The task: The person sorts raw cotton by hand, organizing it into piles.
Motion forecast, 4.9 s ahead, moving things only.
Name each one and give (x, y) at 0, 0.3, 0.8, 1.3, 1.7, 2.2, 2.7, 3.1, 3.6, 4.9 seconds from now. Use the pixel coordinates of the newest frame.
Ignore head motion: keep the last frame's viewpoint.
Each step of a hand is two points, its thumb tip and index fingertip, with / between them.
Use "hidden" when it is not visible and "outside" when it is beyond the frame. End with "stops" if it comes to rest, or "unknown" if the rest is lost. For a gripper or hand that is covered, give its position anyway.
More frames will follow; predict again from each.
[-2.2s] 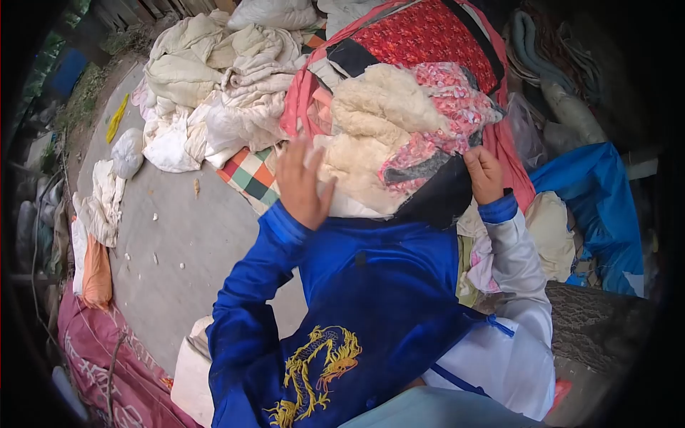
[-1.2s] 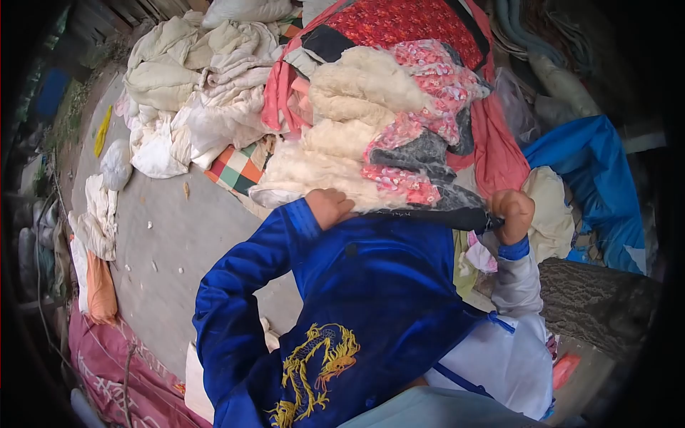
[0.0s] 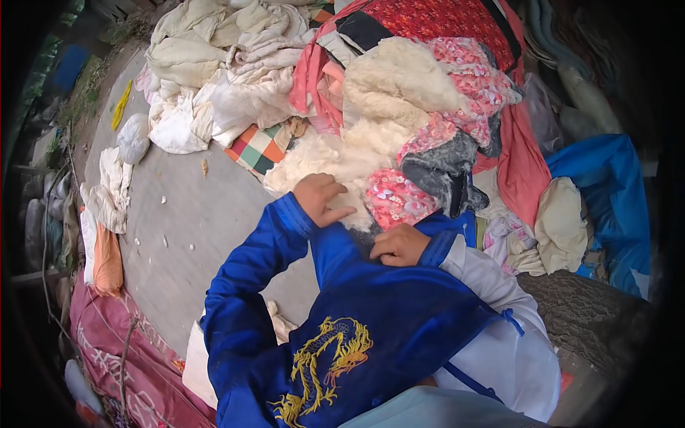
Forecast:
cream cotton batting: (359, 134) (360, 132) (365, 125) (385, 89) (371, 91) (355, 121) (348, 122) (352, 125) (338, 111) (318, 152)
pink floral quilt cover with black border: (444, 144) (446, 148) (447, 142) (456, 128) (468, 122) (447, 135) (435, 134) (445, 135) (440, 127) (413, 146)
left hand: (349, 211)/(345, 190) (348, 217)/(351, 209) (373, 187)/(364, 162) (364, 119)/(346, 120) (295, 90)/(282, 98) (285, 144)/(275, 131) (360, 206)/(367, 178) (307, 178)/(317, 167) (254, 178)/(256, 163) (348, 232)/(345, 227)
right hand: (385, 259)/(377, 257) (388, 266)/(380, 263) (398, 263)/(389, 263) (495, 240)/(488, 241) (575, 200)/(571, 200) (481, 198)/(480, 183) (383, 183)/(381, 203) (533, 159)/(520, 167) (506, 121)/(513, 141) (389, 219)/(393, 211)

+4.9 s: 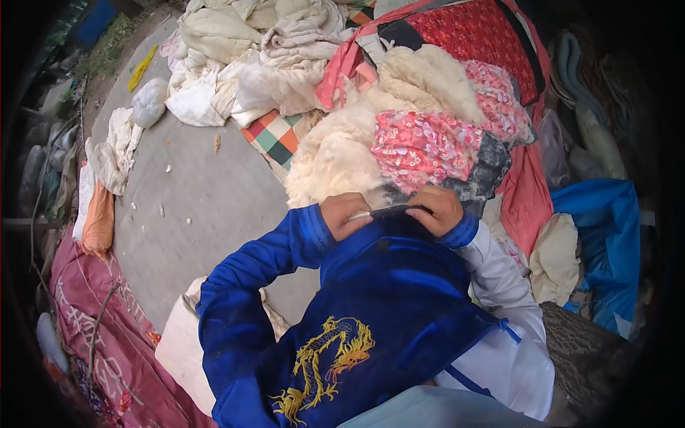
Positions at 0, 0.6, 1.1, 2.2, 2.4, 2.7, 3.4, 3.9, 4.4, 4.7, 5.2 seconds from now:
cream cotton batting: (353, 139) (371, 122) (369, 123) (362, 122) (359, 124) (349, 130) (385, 92) (401, 28) (377, 75) (392, 89) (391, 52)
pink floral quilt cover with black border: (444, 150) (458, 146) (463, 144) (452, 144) (453, 142) (451, 140) (497, 117) (510, 96) (478, 117) (508, 111) (526, 136)
left hand: (369, 222)/(366, 217) (353, 189)/(338, 190) (390, 192)/(391, 178) (341, 185)/(331, 182) (346, 182)/(355, 197) (360, 179)/(369, 195) (321, 64)/(328, 73) outside (436, 100)/(435, 104) (465, 120)/(461, 117) outside/(331, 3)
right hand: (411, 215)/(416, 208) (450, 207)/(466, 212) (462, 181)/(461, 181) (538, 160)/(543, 151) (417, 225)/(414, 227) (384, 187)/(383, 203) (573, 127)/(561, 138) (614, 74)/(602, 75) (515, 117)/(501, 122) (470, 134)/(465, 158) (641, 189)/(628, 196)

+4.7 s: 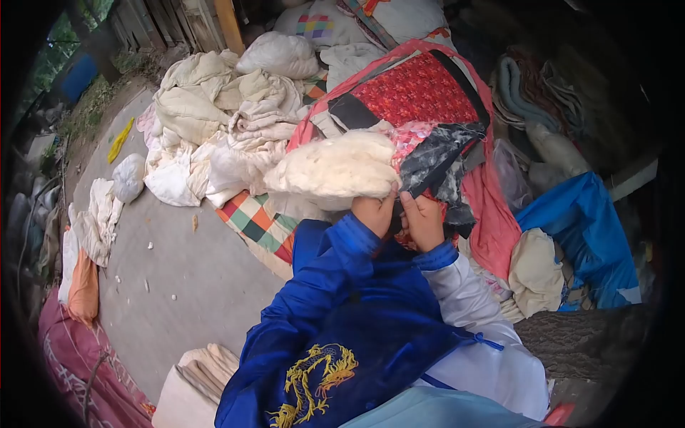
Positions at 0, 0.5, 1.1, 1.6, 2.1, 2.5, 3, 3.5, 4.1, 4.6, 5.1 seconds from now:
cream cotton batting: (334, 171) (334, 135) (347, 154) (368, 190) (334, 175) (334, 185) (347, 179) (341, 195) (357, 200) (354, 225) (358, 203)
pink floral quilt cover with black border: (433, 166) (449, 183) (409, 206) (430, 146) (410, 133) (412, 151) (435, 161) (414, 161) (426, 174) (417, 186) (439, 182)
left hand: (396, 184)/(394, 182) (266, 93)/(282, 98) (368, 170)/(383, 181) (337, 97)/(364, 88) (381, 152)/(396, 154) (394, 181)/(404, 187) (328, 157)/(341, 153) (415, 208)/(412, 215) (329, 166)/(331, 160) (417, 241)/(425, 248) (378, 176)/(389, 173)
right hand: (403, 195)/(404, 214) (574, 182)/(561, 194) (424, 219)/(436, 204) (488, 161)/(488, 148) (444, 139)/(447, 137) (409, 182)/(419, 190) (509, 157)/(502, 168) (428, 211)/(443, 209) (528, 218)/(522, 213) (492, 183)/(484, 176) (535, 207)/(525, 202)

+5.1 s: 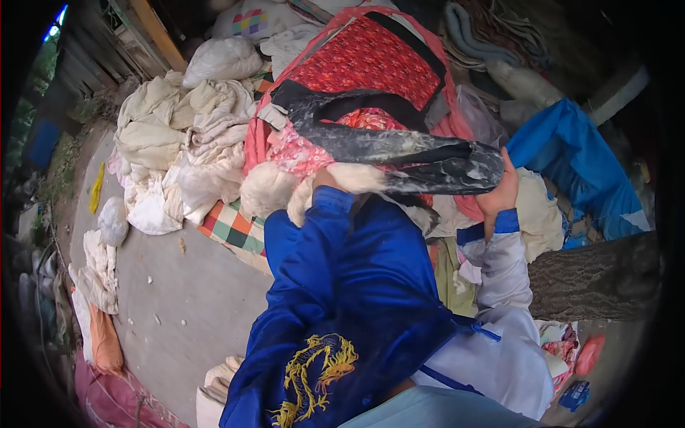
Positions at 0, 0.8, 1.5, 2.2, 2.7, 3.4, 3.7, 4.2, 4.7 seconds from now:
cream cotton batting: (310, 187) (273, 185) (292, 214) (269, 213) (271, 208) (280, 178) (310, 193) (303, 207) (292, 212)
pink floral quilt cover with black border: (380, 144) (359, 180) (338, 167) (331, 178) (334, 177) (366, 170) (388, 164) (357, 166) (337, 165)
left hand: (323, 155)/(335, 148) (222, 193)/(238, 181) (287, 222)/(288, 212) (326, 226)/(328, 218) (322, 226)/(324, 216) (342, 238)/(341, 226) (332, 226)/(331, 210) (296, 222)/(295, 198) (295, 241)/(286, 214)
right hand: (500, 147)/(485, 144) (497, 145)/(504, 139) (405, 128)/(402, 136) (356, 227)/(352, 215) (354, 206)/(360, 205) (349, 233)/(361, 227) (422, 136)/(424, 143) (391, 191)/(395, 182) (334, 203)/(339, 206)

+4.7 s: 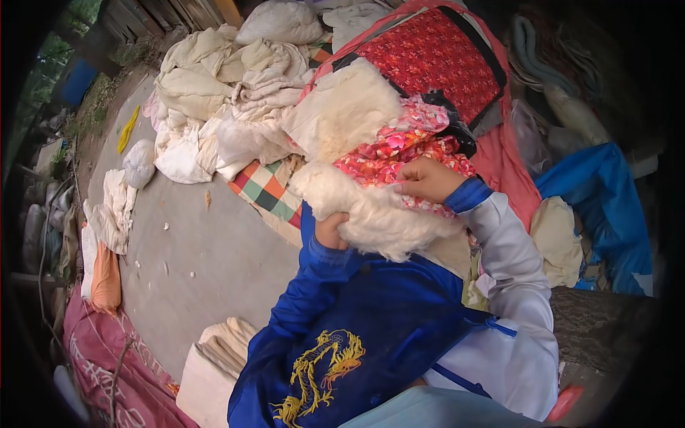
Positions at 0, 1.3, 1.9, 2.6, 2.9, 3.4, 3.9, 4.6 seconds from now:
cream cotton batting: (348, 187) (336, 198) (332, 175) (357, 201) (355, 206) (349, 174) (323, 188) (341, 185)
pink floral quilt cover with black border: (409, 150) (396, 165) (405, 168) (409, 156) (409, 156) (422, 155) (395, 151) (387, 161)
left hand: (346, 218)/(341, 188) (351, 237)/(348, 234) (342, 199)/(328, 179) (346, 195)/(319, 169) (355, 210)/(345, 190) (304, 156)/(296, 160) (333, 244)/(321, 244) (336, 179)/(327, 189)
right hand: (399, 188)/(402, 192) (389, 175)/(396, 183) (376, 229)/(384, 227) (447, 187)/(450, 190) (448, 185)/(451, 184) (500, 179)/(501, 181) (339, 196)/(349, 183) (404, 120)/(390, 127)

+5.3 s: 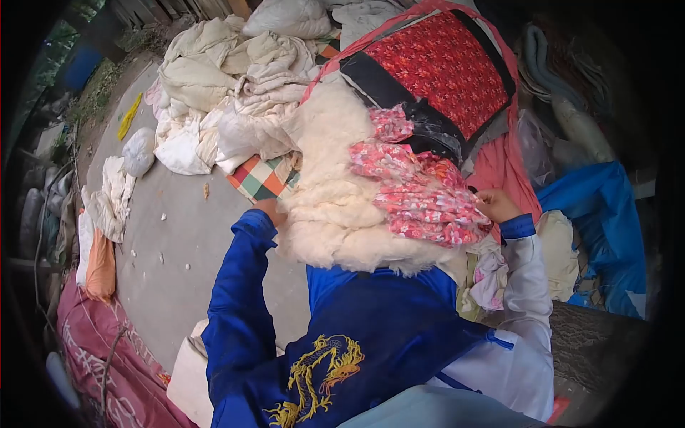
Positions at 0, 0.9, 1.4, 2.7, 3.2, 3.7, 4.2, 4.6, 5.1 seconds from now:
cream cotton batting: (337, 193) (349, 198) (334, 197) (332, 206) (331, 221) (334, 220) (325, 202) stops
pink floral quilt cover with black border: (423, 182) (426, 168) (435, 187) (436, 178) (420, 182) (424, 180) (424, 177) (431, 182) (420, 180)
left hand: (283, 212)/(275, 202) (352, 169)/(356, 148) (289, 171)/(281, 162) (273, 144)/(265, 143) (280, 203)/(279, 196) (288, 173)/(279, 163) (430, 203)/(424, 190) (409, 169)/(409, 182) (382, 180)/(376, 182)
right hand: (472, 204)/(469, 203) (393, 168)/(398, 173) (510, 220)/(508, 224) (518, 241)/(521, 250) (449, 158)/(453, 157) (467, 156)/(466, 161) (438, 209)/(444, 195) (445, 207)/(445, 206) (435, 197)/(440, 186)

